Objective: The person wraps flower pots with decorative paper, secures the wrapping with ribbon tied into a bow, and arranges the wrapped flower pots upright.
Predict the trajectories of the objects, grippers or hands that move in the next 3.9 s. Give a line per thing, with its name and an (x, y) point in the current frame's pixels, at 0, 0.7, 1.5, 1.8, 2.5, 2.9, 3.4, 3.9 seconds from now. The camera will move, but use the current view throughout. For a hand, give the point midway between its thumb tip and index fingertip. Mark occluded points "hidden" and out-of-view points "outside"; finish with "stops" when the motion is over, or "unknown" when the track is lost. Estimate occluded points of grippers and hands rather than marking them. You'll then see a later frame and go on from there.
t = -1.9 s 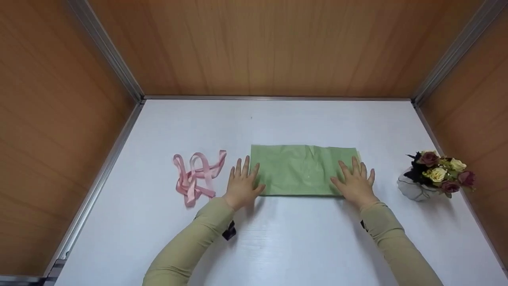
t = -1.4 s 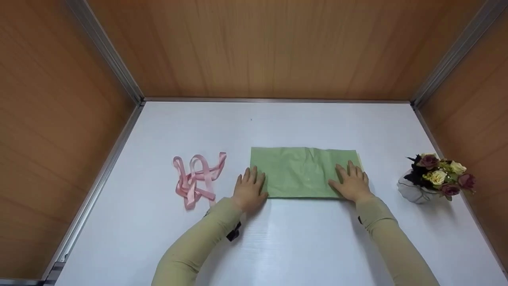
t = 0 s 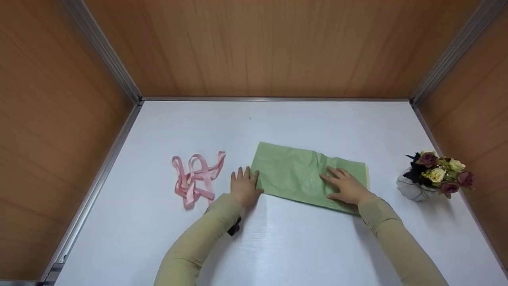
green and yellow wrapping paper: (310, 176) (306, 173) (300, 180) (298, 184) (304, 183) (305, 185) (319, 185) (331, 187)
left hand: (257, 181) (275, 188) (273, 190) (275, 193) (278, 197) (281, 204) (293, 207) (305, 210)
right hand: (319, 186) (314, 186) (298, 195) (301, 193) (301, 196) (302, 196) (316, 198) (327, 200)

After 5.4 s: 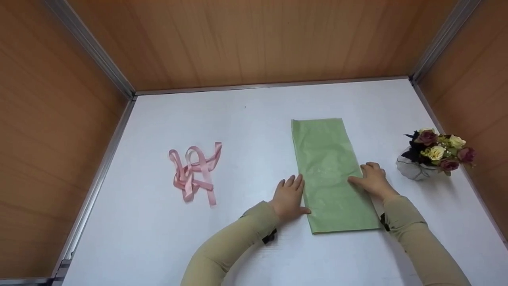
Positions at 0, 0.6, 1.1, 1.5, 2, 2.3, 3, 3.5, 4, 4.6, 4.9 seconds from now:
green and yellow wrapping paper: (331, 173) (332, 173) (334, 171) (331, 170) (326, 173) (322, 176) (319, 180) (320, 177) (310, 177) (301, 178) (299, 177)
right hand: (352, 172) (355, 165) (356, 162) (349, 157) (333, 155) (318, 158) (309, 162) (336, 178) stops

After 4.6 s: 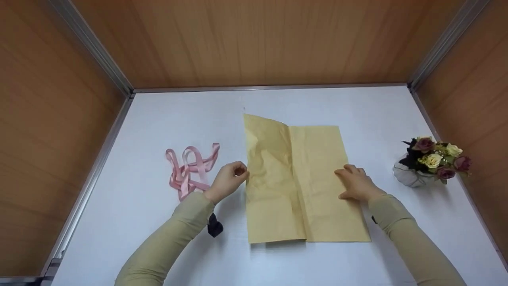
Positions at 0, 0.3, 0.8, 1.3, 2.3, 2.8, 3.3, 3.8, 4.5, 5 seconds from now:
left hand: (245, 174) (237, 176) (232, 183) (230, 186) (255, 189) (250, 193) unknown
right hand: (334, 184) (334, 184) (334, 184) (334, 184) (334, 184) (335, 184) (335, 184) (332, 173) (347, 159) (380, 169)

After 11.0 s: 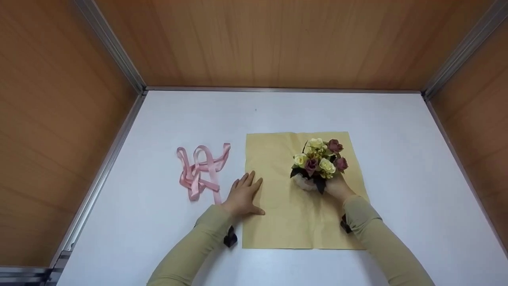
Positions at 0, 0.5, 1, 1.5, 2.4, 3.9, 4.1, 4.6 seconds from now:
white pot with artificial roses: hidden hidden (315, 168) (315, 168) (315, 167) (322, 160) (330, 159) (338, 160)

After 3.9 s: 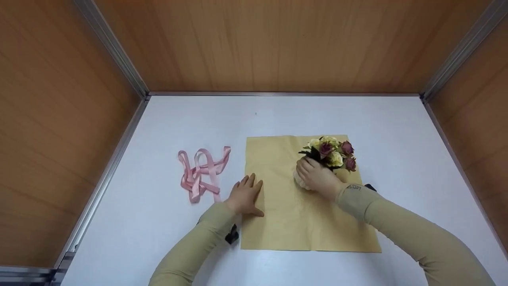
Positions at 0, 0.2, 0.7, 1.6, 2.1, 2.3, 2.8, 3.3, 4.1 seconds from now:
white pot with artificial roses: (321, 163) (329, 161) (336, 163) (346, 170) (346, 170) (346, 169) (346, 169) (346, 169) hidden
left hand: (259, 198) (261, 197) (302, 171) (321, 172) (324, 173) (326, 175) (327, 178) (320, 179) unknown
right hand: (298, 172) (310, 165) (327, 163) (336, 172) (335, 172) (336, 172) (337, 171) (333, 162) unknown

